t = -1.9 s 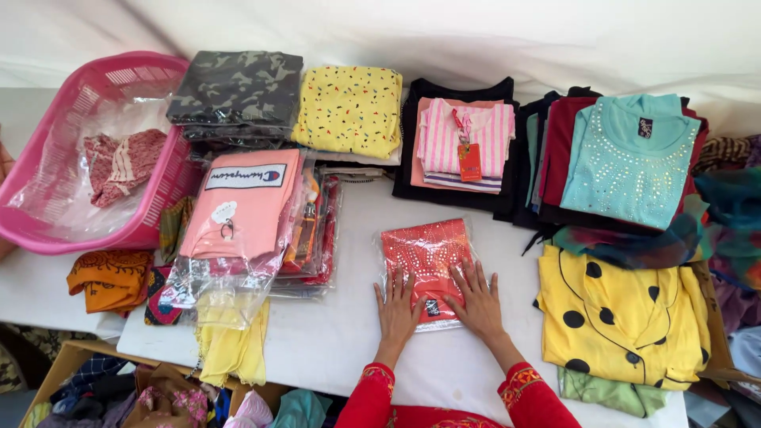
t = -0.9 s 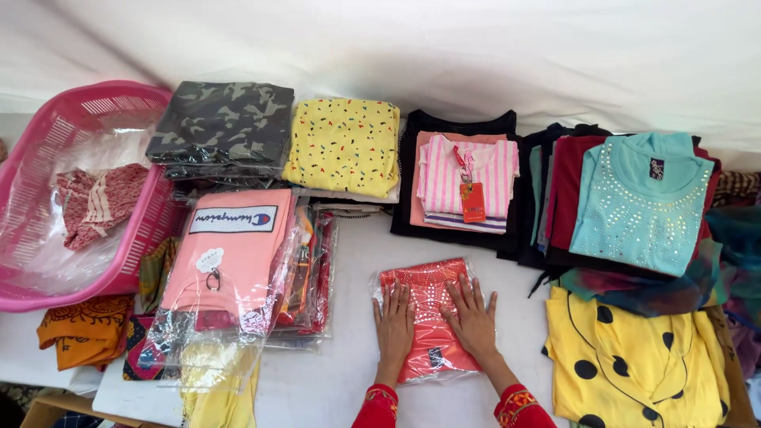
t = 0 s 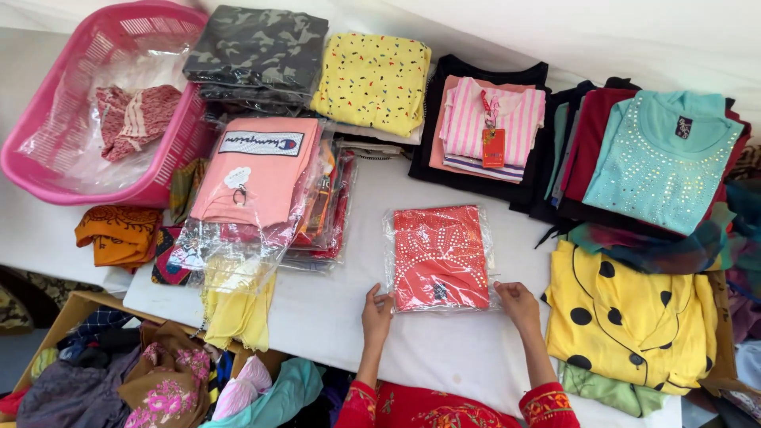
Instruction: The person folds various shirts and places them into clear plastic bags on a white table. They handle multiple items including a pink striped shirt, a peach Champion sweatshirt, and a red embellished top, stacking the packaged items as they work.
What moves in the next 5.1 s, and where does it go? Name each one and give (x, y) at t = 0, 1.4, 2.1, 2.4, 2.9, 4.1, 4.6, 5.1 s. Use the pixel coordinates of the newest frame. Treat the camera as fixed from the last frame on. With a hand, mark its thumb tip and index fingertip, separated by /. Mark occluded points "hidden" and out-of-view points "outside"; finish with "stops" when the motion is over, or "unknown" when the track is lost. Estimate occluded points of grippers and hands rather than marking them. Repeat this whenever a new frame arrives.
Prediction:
red embellished top in clear bag: (440, 258) (286, 176) (272, 170) stops
empty clear plastic bag: hidden hidden hidden (128, 159) (138, 130) (416, 260) (421, 255) (430, 255)
left hand: (392, 294)/(378, 285) (234, 196)/(232, 182) (165, 170)/(150, 151) (176, 173)/(168, 172) (126, 125)/(121, 129) (441, 344)/(445, 319) (444, 345)/(444, 304) (434, 331)/(426, 283)
right hand: (497, 284)/(501, 289) (322, 211)/(328, 206) (412, 302)/(429, 267) (413, 303)/(432, 274) (406, 303)/(425, 274) (484, 301)/(487, 285) (497, 310)/(498, 296) (500, 308)/(512, 294)

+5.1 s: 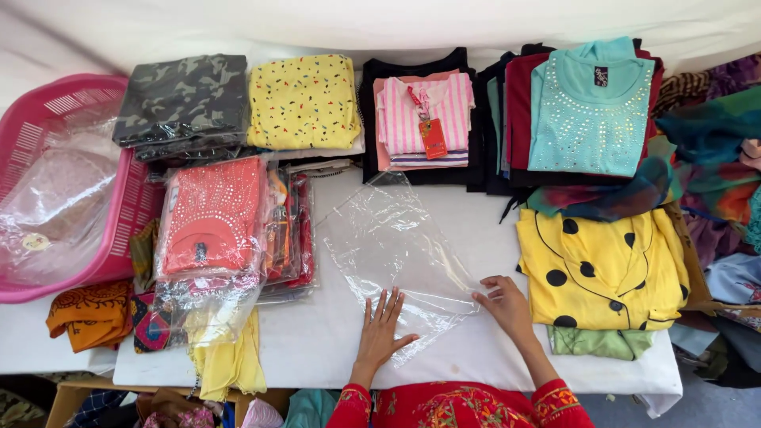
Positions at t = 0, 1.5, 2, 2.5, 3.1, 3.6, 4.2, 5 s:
empty clear plastic bag: (396, 264) (415, 274) (344, 248) (377, 305) (394, 302) (410, 282) (406, 282) (400, 291)
left hand: (420, 338)/(400, 293) (362, 260)/(339, 253) (402, 260)/(409, 241) (443, 323)/(441, 316) (468, 343)/(458, 326) (433, 305)/(419, 272) (451, 297)/(444, 267) (451, 300)/(445, 271)
right hand: (476, 298)/(484, 280) (456, 310)/(456, 277) (471, 288)/(481, 261) (481, 279)/(494, 254) (436, 304)/(432, 275) (459, 297)/(464, 267) (459, 299)/(471, 268) (517, 116)/(548, 93)

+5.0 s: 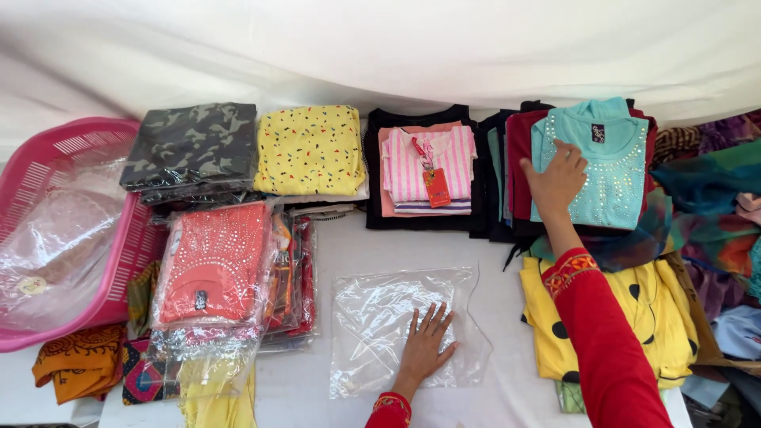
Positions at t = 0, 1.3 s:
turquoise embellished top: (591, 166) (626, 164)
right hand: (527, 162)/(558, 141) (630, 168)/(663, 149)

